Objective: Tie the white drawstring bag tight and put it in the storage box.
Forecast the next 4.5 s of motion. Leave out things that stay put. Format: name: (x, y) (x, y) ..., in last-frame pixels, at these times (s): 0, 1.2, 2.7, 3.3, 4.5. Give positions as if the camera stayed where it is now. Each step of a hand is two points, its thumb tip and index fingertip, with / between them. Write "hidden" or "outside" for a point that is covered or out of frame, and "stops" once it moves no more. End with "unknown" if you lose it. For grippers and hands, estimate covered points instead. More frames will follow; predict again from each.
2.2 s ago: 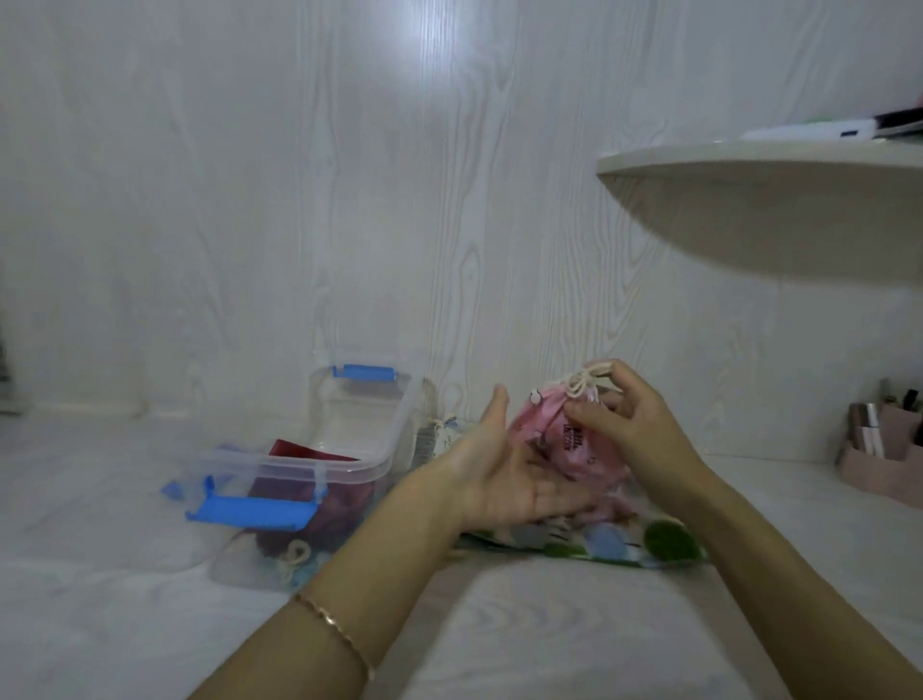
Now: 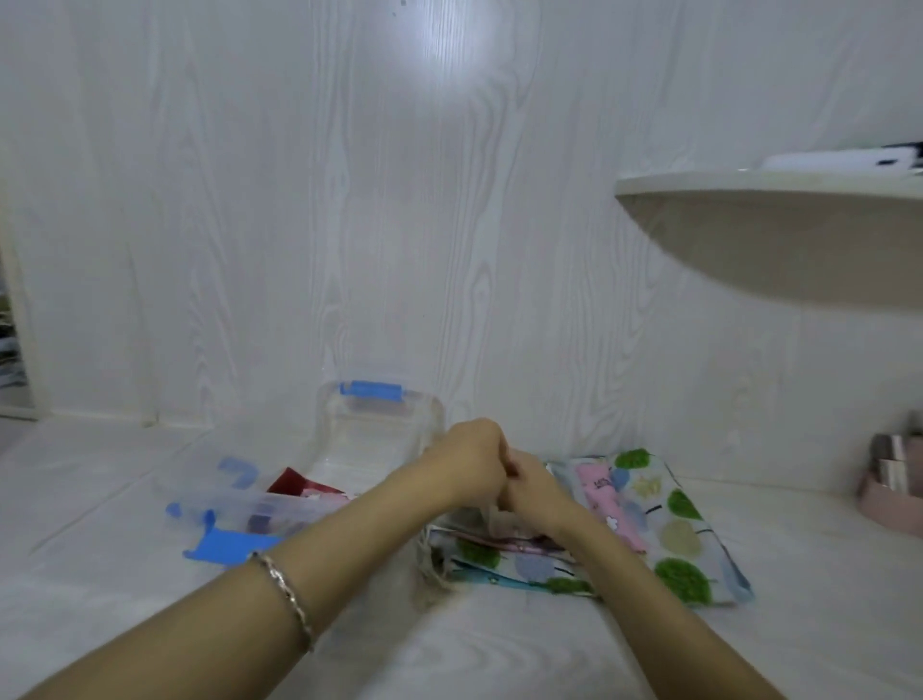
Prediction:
white patterned drawstring bag: (498, 522) (559, 527) (546, 603) (555, 609) (562, 612)
left hand: (494, 469)/(500, 454) (503, 453)/(506, 487) (544, 519)/(530, 509) (560, 535)/(570, 537) (563, 549)/(563, 570)
right hand: (493, 490)/(474, 480) (671, 451)/(661, 468) (533, 540)/(531, 560) (547, 520)/(533, 537) (552, 536)/(527, 542)

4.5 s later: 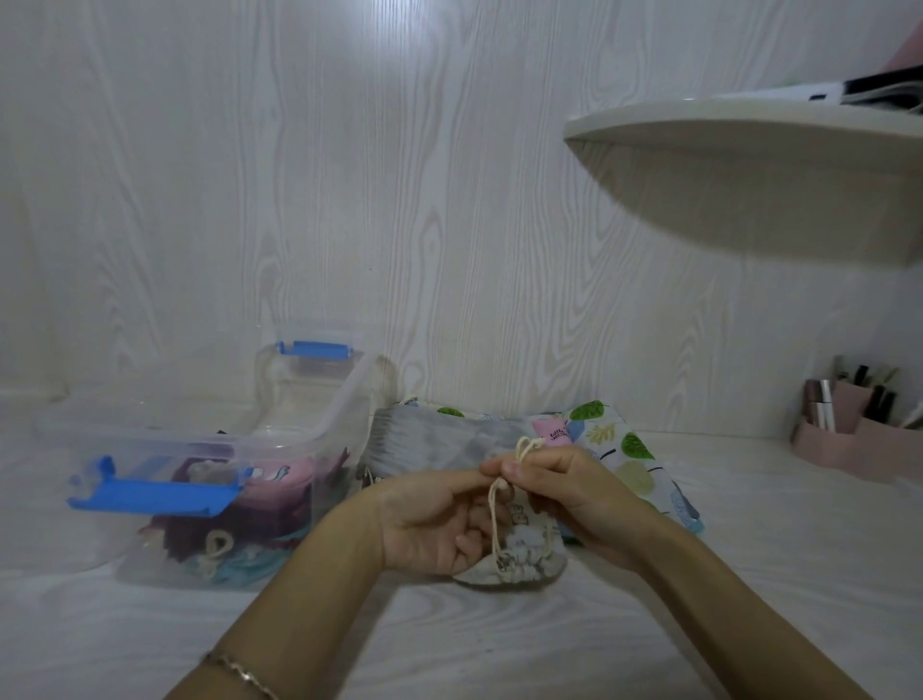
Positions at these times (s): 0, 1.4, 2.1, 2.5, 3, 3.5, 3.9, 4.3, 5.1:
white patterned drawstring bag: (516, 548) (507, 532) (511, 530) (502, 533) (505, 522) (509, 550) (503, 536) (505, 523) (506, 526)
left hand: (516, 484)/(516, 505) (500, 455)/(494, 488) (518, 464)/(518, 504) (509, 450)/(506, 493) (479, 449)/(448, 477) (523, 468)/(517, 484) (516, 492)/(499, 458) (476, 478)/(491, 462) (511, 468)/(514, 485)
right hand: (504, 469)/(479, 481) (501, 495)/(503, 463) (514, 493)/(496, 501) (508, 446)/(482, 456) (542, 437)/(526, 445) (500, 502)/(520, 520) (510, 471)/(492, 482) (518, 456)/(502, 462) (512, 471)/(508, 459)

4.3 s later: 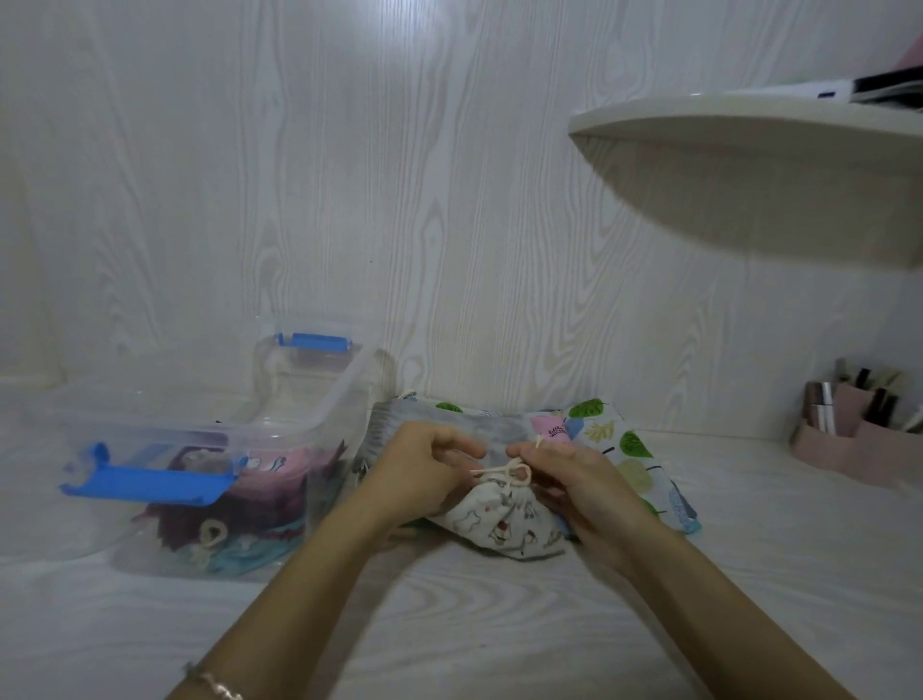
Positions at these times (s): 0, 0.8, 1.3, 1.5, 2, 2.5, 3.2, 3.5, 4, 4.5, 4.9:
white patterned drawstring bag: (502, 518) (502, 521) (506, 528) (506, 525) (508, 522) (500, 513) (501, 520) (496, 509) (506, 524) (513, 525) (499, 541)
left hand: (474, 473)/(489, 457) (508, 463)/(512, 480) (516, 478)/(509, 488) (518, 477)/(513, 487) (501, 463)/(502, 479) (501, 455)/(514, 467) (503, 466)/(507, 463) (478, 448)/(483, 459) (502, 459)/(508, 468) (508, 458)/(517, 448) (511, 473)/(510, 439)
right hand: (516, 451)/(500, 457) (509, 466)/(505, 454) (516, 486)/(501, 487) (511, 493)/(484, 489) (511, 470)/(497, 475) (508, 461)/(523, 453) (513, 462)/(510, 466) (527, 466)/(526, 482) (507, 466)/(493, 483) (514, 471)/(503, 485) (506, 493)/(489, 480)

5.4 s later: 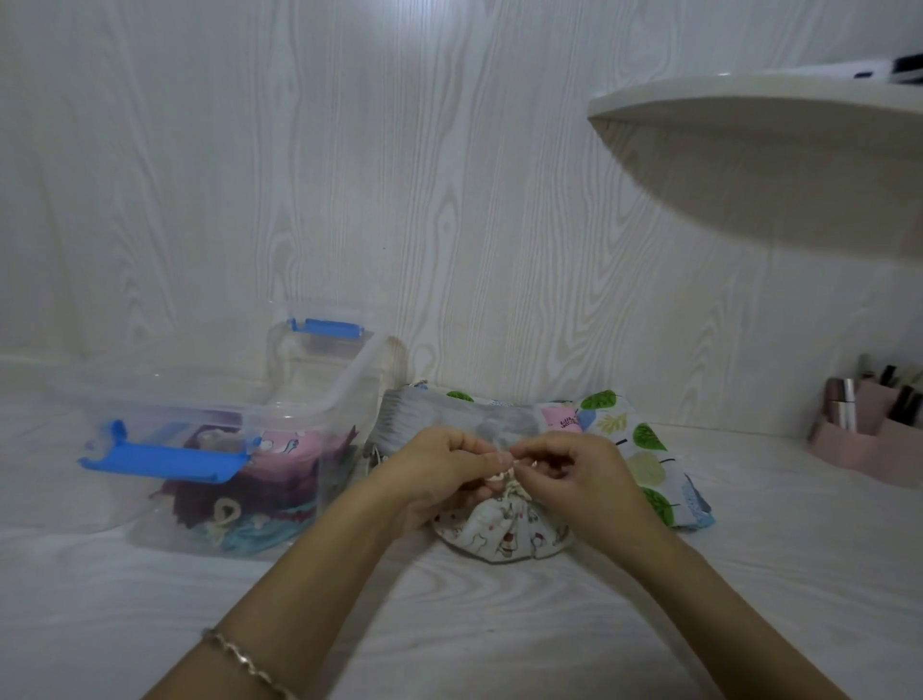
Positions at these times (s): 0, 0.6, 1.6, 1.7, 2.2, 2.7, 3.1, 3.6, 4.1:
white patterned drawstring bag: (505, 525) (506, 527) (511, 517) (510, 515) (497, 519) (529, 465) (477, 281) (273, 333) (227, 444)
left hand: (512, 466)/(506, 469) (516, 469)/(515, 469) (505, 453)/(509, 461) (492, 452)/(499, 458) (490, 453)/(491, 472) (494, 403)/(539, 517) (452, 201)/(503, 263) (284, 306)/(309, 349) (228, 431)/(216, 449)
right hand: (513, 470)/(501, 460) (511, 469)/(505, 488) (522, 460)/(521, 472) (525, 461)/(533, 477) (509, 519)/(495, 435) (517, 471)/(511, 430) (475, 297)/(460, 238) (285, 337)/(259, 320) (284, 421)/(292, 424)

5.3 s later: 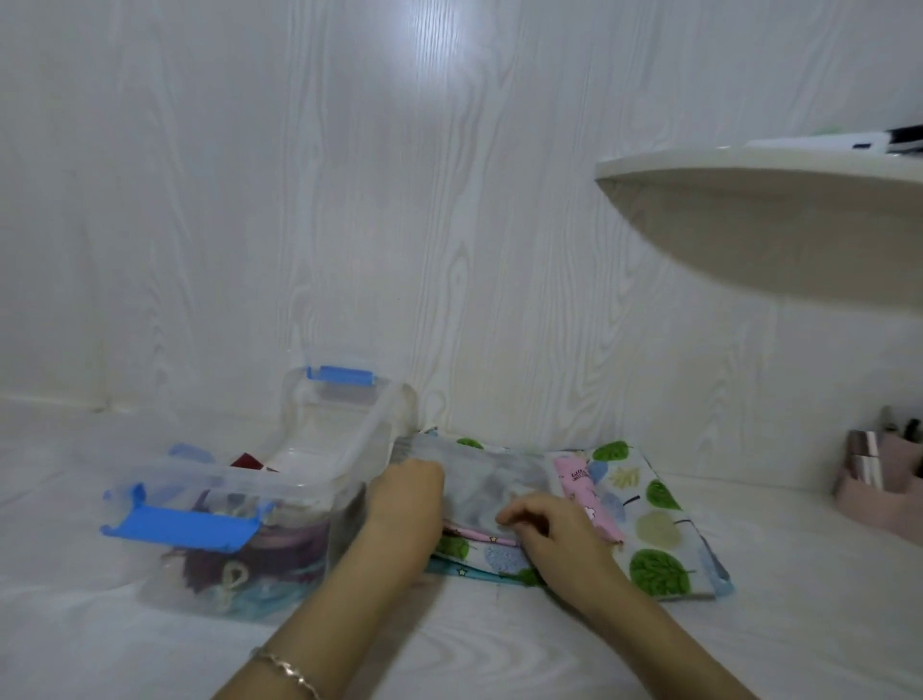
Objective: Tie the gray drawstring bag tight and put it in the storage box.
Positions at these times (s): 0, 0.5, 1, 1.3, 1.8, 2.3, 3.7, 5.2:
gray drawstring bag: (483, 483) (483, 485) (527, 497) (529, 496) (554, 499) (548, 523) (529, 631) (522, 601)
left hand: (405, 500)/(415, 488) (407, 500)/(411, 481) (550, 496)/(537, 459) (489, 447)/(470, 459) (515, 453)/(486, 441) (472, 401)/(486, 447) (535, 495)/(550, 521) (537, 487)/(509, 536)
right hand: (524, 527)/(499, 530) (527, 545)/(491, 538) (546, 483)/(530, 459) (576, 452)/(562, 457) (640, 423)/(606, 415) (660, 440)/(656, 460) (506, 519)/(509, 537) (550, 514)/(515, 495)

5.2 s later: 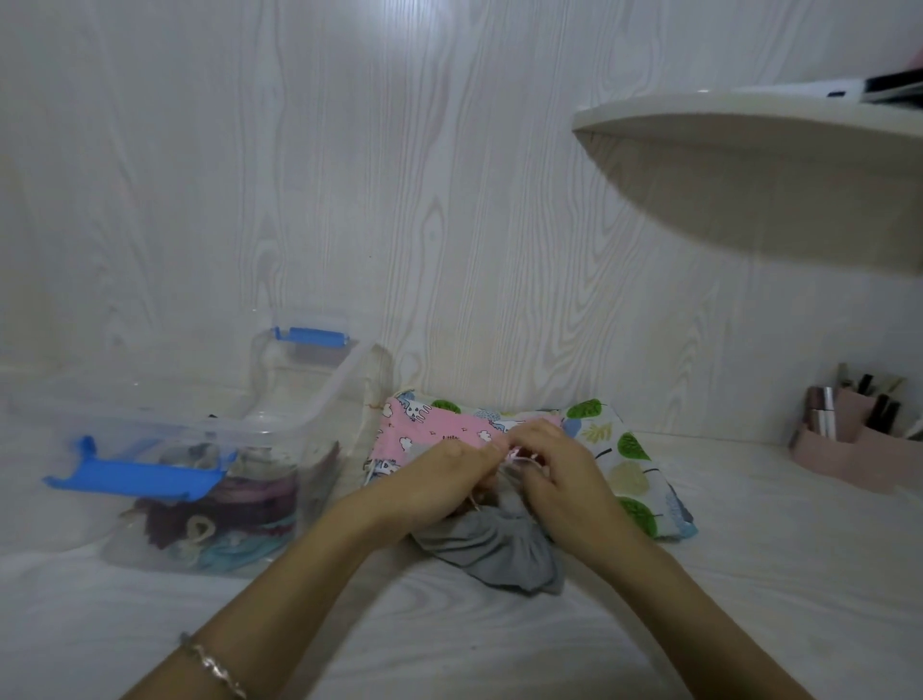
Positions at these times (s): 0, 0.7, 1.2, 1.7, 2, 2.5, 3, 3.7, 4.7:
gray drawstring bag: (495, 546) (492, 544) (494, 526) (508, 534) (509, 522) (509, 510) (490, 544) (490, 544) (493, 494)
left hand: (511, 437)/(482, 484) (493, 418)/(468, 476) (500, 414)/(471, 485) (485, 405)/(508, 453) (502, 422)/(454, 466) (484, 387)/(488, 435) (526, 470)/(514, 483) (517, 483)/(526, 502) (450, 378)/(473, 410)
right hand: (524, 465)/(489, 447) (492, 447)/(481, 434) (636, 372)/(595, 387) (541, 416)/(563, 499) (543, 420)/(578, 483) (524, 442)/(536, 487) (530, 446)/(513, 487) (554, 447)/(553, 447) (495, 434)/(504, 417)

